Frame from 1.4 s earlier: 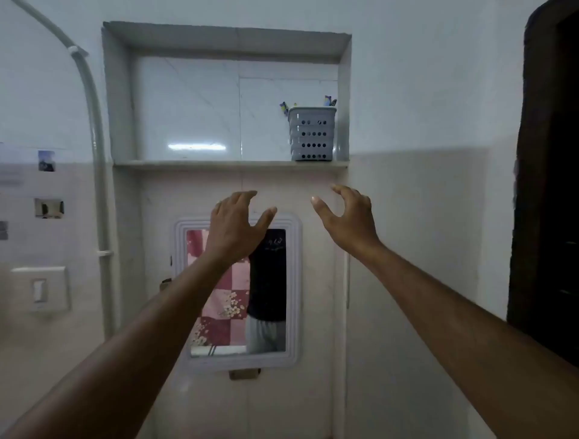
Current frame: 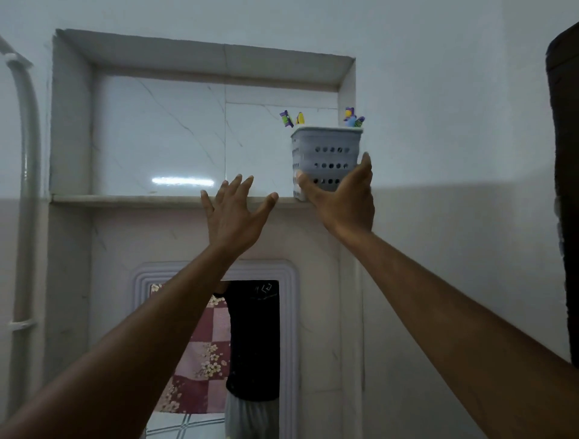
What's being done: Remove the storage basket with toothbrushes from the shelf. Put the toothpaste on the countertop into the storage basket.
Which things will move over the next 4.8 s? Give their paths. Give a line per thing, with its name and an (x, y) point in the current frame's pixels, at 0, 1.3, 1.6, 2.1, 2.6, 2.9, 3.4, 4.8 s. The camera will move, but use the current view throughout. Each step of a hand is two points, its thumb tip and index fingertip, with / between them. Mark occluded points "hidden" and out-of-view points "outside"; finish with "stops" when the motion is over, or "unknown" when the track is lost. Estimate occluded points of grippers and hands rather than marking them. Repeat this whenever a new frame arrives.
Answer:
gray perforated toothbrush basket: (326, 163) outside outside outside outside outside outside outside
left hand: (273, 193)/(249, 176) outside outside outside outside outside outside outside
right hand: (298, 173)/(365, 151) outside outside outside outside outside outside outside

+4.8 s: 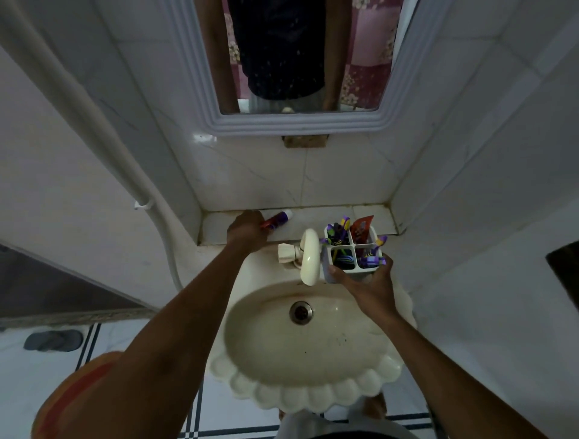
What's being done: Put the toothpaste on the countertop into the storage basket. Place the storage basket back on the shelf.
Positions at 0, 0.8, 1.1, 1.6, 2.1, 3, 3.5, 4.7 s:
gray perforated toothbrush basket: (353, 253) (359, 258) (360, 260) (362, 261) (368, 255) hidden hidden hidden
red Closeup toothpaste tube: (361, 230) (363, 232) (364, 232) (365, 234) (372, 223) hidden hidden hidden
red and purple Colgate toothpaste tube: (272, 223) (352, 237) (366, 262) (356, 272) (361, 255) hidden hidden hidden
left hand: (270, 229)/(261, 226) (331, 216)/(332, 209) (347, 237)/(349, 233) (335, 235)/(333, 231) (330, 228)/(326, 221) outside unknown
right hand: (332, 271)/(367, 251) (331, 277)/(371, 251) (333, 277)/(370, 251) (332, 279)/(374, 253) (337, 266)/(380, 238) unknown

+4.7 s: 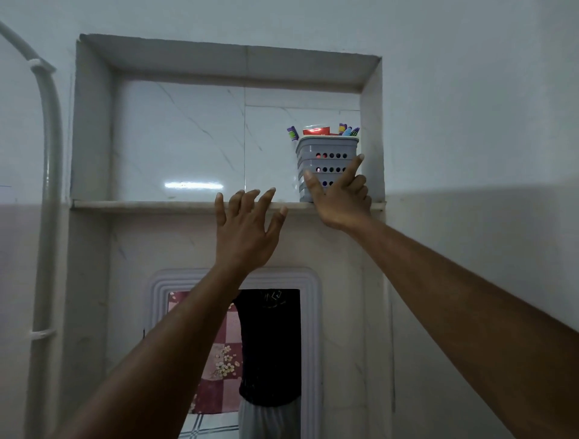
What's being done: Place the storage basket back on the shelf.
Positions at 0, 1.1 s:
left hand: (281, 209)/(270, 189) (267, 232)/(255, 210)
right hand: (308, 170)/(362, 154) (328, 201)/(340, 193)

